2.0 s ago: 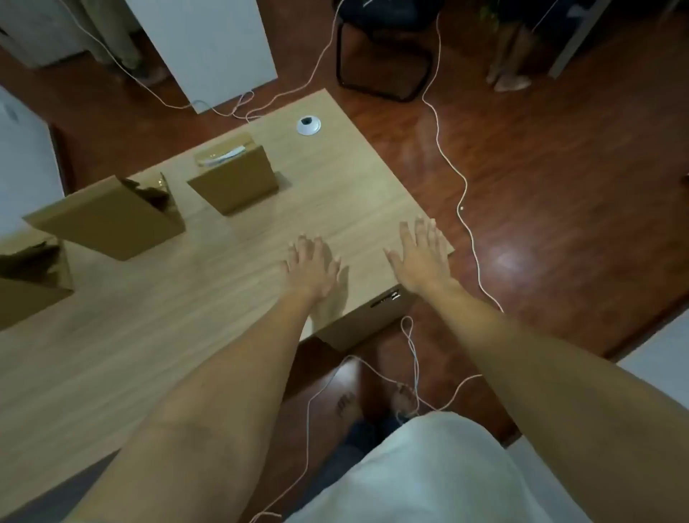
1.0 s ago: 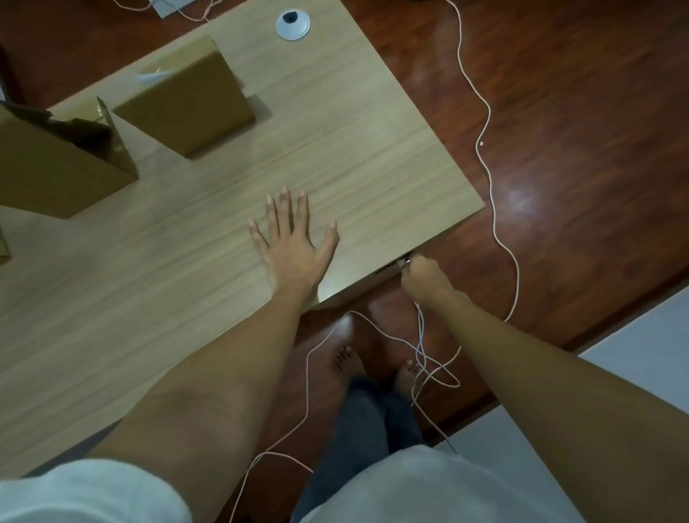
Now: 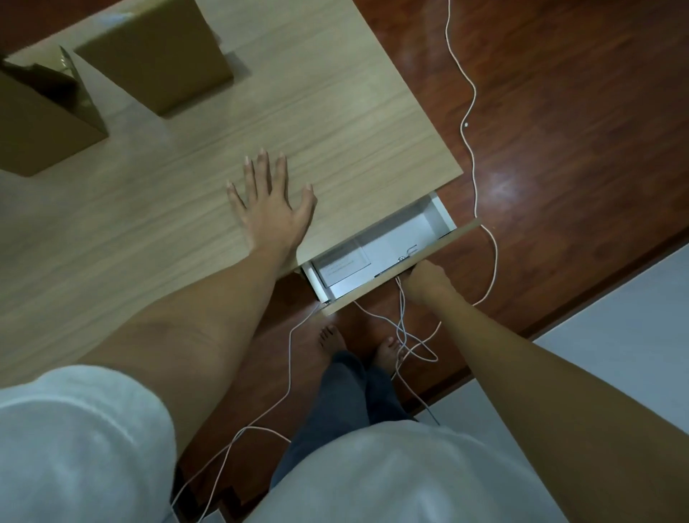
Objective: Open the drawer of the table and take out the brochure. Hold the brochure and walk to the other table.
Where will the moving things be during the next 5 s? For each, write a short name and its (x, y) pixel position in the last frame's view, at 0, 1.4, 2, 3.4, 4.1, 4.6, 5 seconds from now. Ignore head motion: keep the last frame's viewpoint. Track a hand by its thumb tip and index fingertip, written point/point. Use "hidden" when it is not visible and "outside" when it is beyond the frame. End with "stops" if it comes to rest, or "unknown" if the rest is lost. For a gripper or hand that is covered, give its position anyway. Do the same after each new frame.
wood-front white drawer: (388, 251) (403, 271) stops
stack of mixed brochures: (344, 262) (344, 262) (360, 277) (372, 285) (404, 267) (459, 181) (517, 153)
left hand: (305, 187)/(279, 158) (325, 266)/(317, 258) (332, 275)/(333, 269) (359, 282)/(360, 296) (399, 264)/(398, 262) (449, 148)/(461, 160) (524, 108)/(532, 140)
right hand: (404, 277)/(410, 277) (384, 261)/(392, 272) (359, 253)/(367, 244) (382, 285)/(377, 294) (432, 255)/(423, 254) (521, 165)/(495, 170) (590, 127)/(558, 150)

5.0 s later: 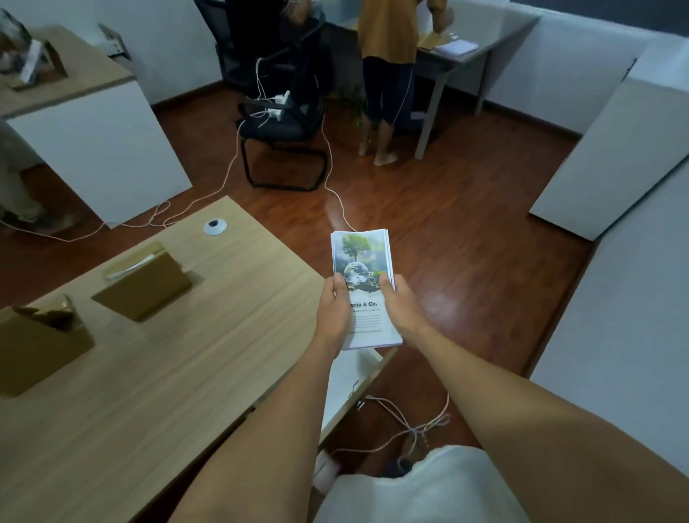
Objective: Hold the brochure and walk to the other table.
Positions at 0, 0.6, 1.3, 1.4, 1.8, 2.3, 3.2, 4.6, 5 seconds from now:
stack of mixed brochures: (365, 289) (421, 233) (388, 178) (371, 164) (321, 125) (300, 112) (255, 93) (63, 118) (33, 151)
left hand: (343, 272)/(358, 284) (399, 224)/(407, 236) (365, 171)/(374, 183) (350, 161)/(360, 171) (303, 123)/(313, 133) (282, 110)/(291, 120) (238, 94)/(247, 100) (43, 122)/(52, 122) (20, 150)/(27, 155)
right hand: (379, 273)/(373, 285) (430, 221)/(424, 233) (396, 168)/(391, 181) (380, 155)/(375, 168) (328, 118)/(325, 130) (307, 105)/(305, 116) (258, 86)/(257, 97) (53, 108)/(65, 122) (15, 142)/(31, 155)

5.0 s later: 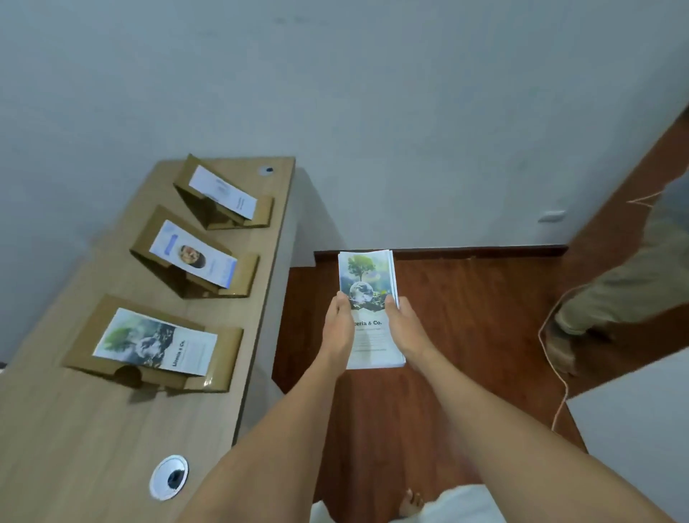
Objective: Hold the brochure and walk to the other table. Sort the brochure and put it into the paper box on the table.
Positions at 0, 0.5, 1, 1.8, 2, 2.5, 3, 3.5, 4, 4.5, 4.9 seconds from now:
stack of mixed brochures: (370, 308) (297, 298) (203, 309) (159, 327) (162, 332) (162, 339) (158, 338) (162, 341) (158, 348) (162, 355) (157, 357)
left hand: (342, 293)/(362, 301) (265, 298)/(288, 295) (170, 322)/(190, 312) (130, 347)/(147, 337) (134, 353)/(149, 343) (142, 355)/(152, 355) (133, 364)/(146, 355) (135, 367)/(148, 369) (132, 373)/(144, 375) (130, 384)/(142, 384) (120, 388)/(134, 386)
right hand: (387, 295)/(380, 307) (304, 281)/(303, 293) (197, 293)/(198, 297) (150, 315)/(158, 319) (154, 325)/(162, 318) (161, 324)/(176, 324) (161, 316)/(154, 321) (156, 315)/(145, 315) (151, 328)/(139, 323) (153, 328)/(158, 330) (151, 326)/(153, 324)

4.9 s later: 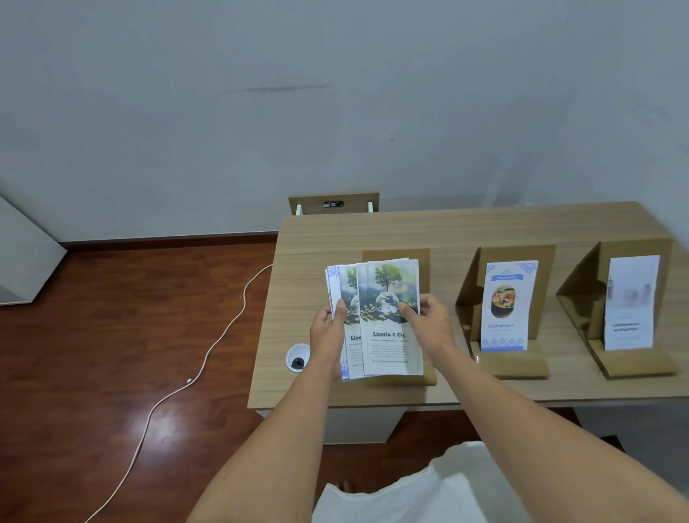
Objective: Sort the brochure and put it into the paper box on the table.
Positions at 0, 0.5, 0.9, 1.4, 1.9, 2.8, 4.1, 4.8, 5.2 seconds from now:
stack of mixed brochures: (376, 319) (382, 321) (382, 324) (382, 324) (383, 325) (385, 327) (381, 330) (344, 331) (339, 338)
bunch of green tree brochures: hidden hidden hidden hidden hidden hidden (391, 329) (401, 301) (397, 304)
left hand: (345, 303)/(349, 312) (350, 304)/(358, 305) (351, 306)/(358, 313) (352, 305)/(359, 311) (357, 308)/(365, 312) (359, 307)/(365, 311) (354, 310)/(359, 315) (324, 310)/(328, 319) (315, 320)/(320, 324)
right hand: (402, 303)/(406, 303) (400, 306)/(405, 304) (400, 309)/(403, 306) (403, 305)/(403, 309) (408, 304)/(405, 306) (398, 311)/(405, 293) (407, 307)/(405, 307) (420, 284)/(418, 286) (416, 290)/(414, 293)

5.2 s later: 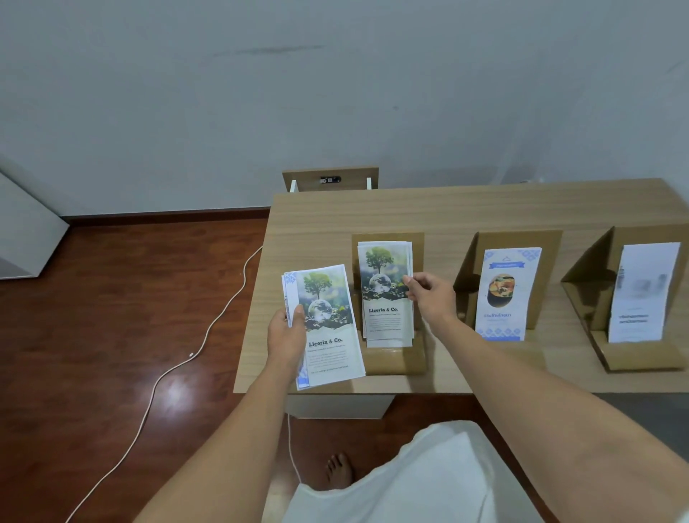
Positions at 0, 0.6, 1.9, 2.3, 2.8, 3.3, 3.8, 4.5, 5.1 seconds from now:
stack of mixed brochures: (324, 327) (320, 328) (309, 329) (265, 323) (245, 329) (271, 320) (311, 313) (430, 312) (509, 318)
single green tree brochure: (331, 326) (327, 327) (331, 314) (325, 307) (310, 309) (305, 322) stops
left hand: (299, 308)/(304, 312) (296, 311)/(302, 316) (292, 325)/(297, 315) (246, 321)/(247, 311) (220, 325)/(222, 318) (248, 314)/(251, 307) (284, 299)/(295, 298) (399, 291)/(403, 291) (485, 301)/(482, 297)
right hand: (407, 278)/(405, 280) (407, 285)/(408, 290) (330, 301)/(339, 318) (341, 298)/(332, 296) (330, 302)/(327, 294) (292, 288)/(290, 293) (336, 292)/(340, 296) (456, 287)/(454, 297) (533, 294)/(531, 300)

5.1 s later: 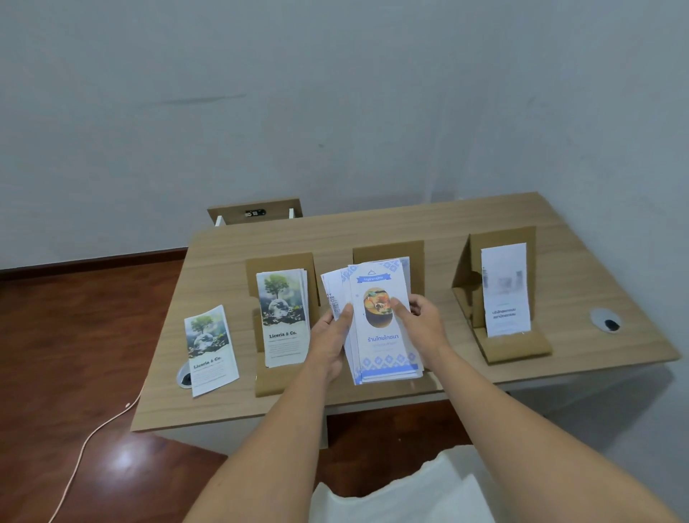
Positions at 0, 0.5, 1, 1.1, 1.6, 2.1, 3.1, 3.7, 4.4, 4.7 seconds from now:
stack of mixed brochures: (377, 321) (377, 317) (373, 312) (373, 312) (364, 315) (363, 318) (329, 317) (330, 327) (337, 321) (319, 316)
bunch of blue food brochures: hidden hidden hidden hidden hidden (367, 316) (386, 293) stops
left hand: (355, 308)/(356, 305) (349, 298)/(359, 299) (344, 294)/(355, 296) (344, 294)/(354, 295) (339, 296)/(344, 300) (333, 299)/(338, 300) (301, 301)/(304, 301) (306, 311)/(308, 312) (311, 305)/(315, 304) (292, 301)/(298, 299)
right hand: (392, 297)/(395, 303) (393, 294)/(393, 296) (387, 289)/(388, 287) (387, 289)/(388, 287) (376, 293)/(377, 287) (379, 292)/(380, 286) (408, 276)/(404, 277) (409, 286)/(407, 285) (392, 287)/(395, 296) (334, 301)/(344, 313)

